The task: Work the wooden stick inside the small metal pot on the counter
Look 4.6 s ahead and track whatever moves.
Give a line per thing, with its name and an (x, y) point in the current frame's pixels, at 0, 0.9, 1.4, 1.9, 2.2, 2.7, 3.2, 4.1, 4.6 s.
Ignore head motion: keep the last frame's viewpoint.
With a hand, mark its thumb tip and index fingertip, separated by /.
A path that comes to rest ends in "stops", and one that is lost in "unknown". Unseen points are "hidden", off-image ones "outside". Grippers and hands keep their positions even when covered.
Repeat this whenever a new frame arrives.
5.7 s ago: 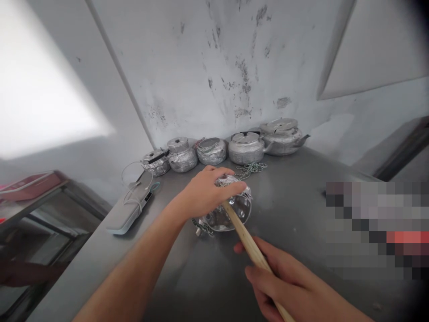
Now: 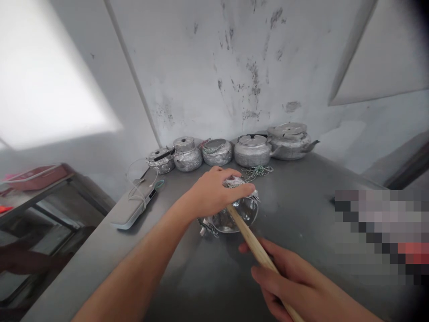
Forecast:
hammer with long wooden handle: (253, 244) (253, 245) (254, 245) (253, 245) (254, 245) (253, 245) (258, 251) (247, 260) (246, 257)
left hand: (257, 188)/(245, 178) (256, 188)/(244, 178) (256, 187)/(244, 177) (255, 187)/(244, 177) (256, 187)/(244, 178) (256, 187)/(246, 179) (261, 189)/(233, 162) (252, 175)/(247, 173) (256, 179)/(240, 168)
right hand: (241, 264)/(237, 257) (243, 268)/(239, 259) (243, 266)/(239, 259) (243, 269)/(240, 264) (243, 268)/(239, 259) (243, 268)/(237, 256) (249, 278)/(247, 268) (229, 260)/(231, 263) (238, 256)/(236, 273)

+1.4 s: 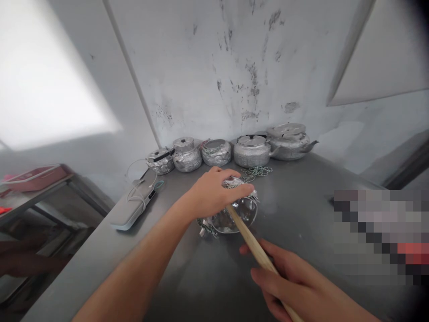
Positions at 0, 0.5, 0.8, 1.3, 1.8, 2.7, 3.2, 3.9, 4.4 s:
hammer with long wooden handle: (253, 245) (253, 245) (254, 245) (252, 246) (258, 251) (247, 260) (246, 257) (250, 256) (249, 255)
left hand: (256, 188)/(243, 178) (255, 187)/(243, 178) (255, 188)/(244, 178) (256, 188)/(245, 179) (261, 189)/(232, 162) (252, 175)/(246, 174) (255, 179)/(239, 169) (266, 192)/(239, 168) (265, 189)/(236, 166)
right hand: (242, 267)/(239, 260) (243, 269)/(240, 264) (243, 269)/(239, 259) (242, 268)/(237, 256) (249, 278)/(247, 268) (229, 260)/(231, 264) (237, 256)/(236, 274) (238, 257)/(233, 270) (239, 256)/(235, 275)

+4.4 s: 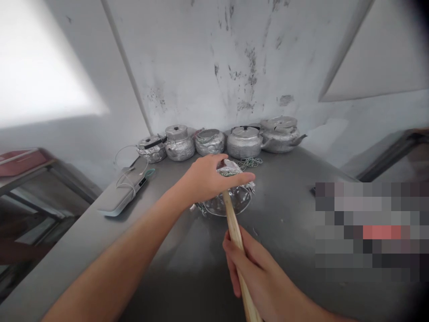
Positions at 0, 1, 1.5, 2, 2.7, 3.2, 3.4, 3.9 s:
right hand: (226, 237)/(222, 254) (225, 232)/(229, 259) (227, 231)/(229, 256) (225, 233)/(223, 250) (227, 234)/(223, 249) (225, 233)/(223, 252) (226, 232)/(224, 250) (227, 228)/(236, 249)

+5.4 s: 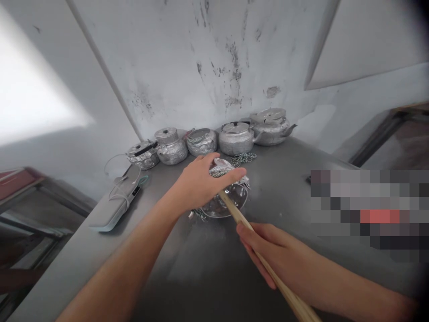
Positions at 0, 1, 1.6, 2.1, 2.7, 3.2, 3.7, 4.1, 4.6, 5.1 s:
right hand: (238, 221)/(252, 257) (240, 224)/(254, 266) (241, 224)/(255, 267) (240, 225)/(252, 265) (242, 222)/(257, 264) stops

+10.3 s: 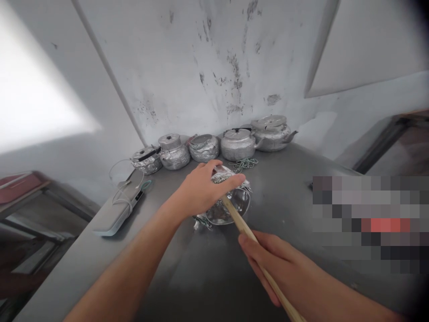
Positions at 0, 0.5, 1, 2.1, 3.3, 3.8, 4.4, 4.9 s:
small dented aluminum kettle: (224, 197) (223, 197) (224, 197) (224, 197) (197, 181) (197, 184) (197, 188) (209, 200)
hammer with long wooden handle: (247, 233) (246, 232) (244, 233) (252, 228) (259, 191) (269, 186) (237, 209) (242, 222)
left hand: (244, 176)/(224, 164) (245, 175)/(224, 164) (243, 176)/(224, 164) (242, 176)/(224, 163) (182, 159)/(193, 169) unknown
right hand: (242, 231)/(258, 273) (241, 231)/(257, 271) (241, 233)/(257, 276) (244, 225)/(248, 256) (250, 209)/(259, 225) (266, 202)/(264, 223) (248, 225)/(263, 246) (247, 232)/(261, 255)

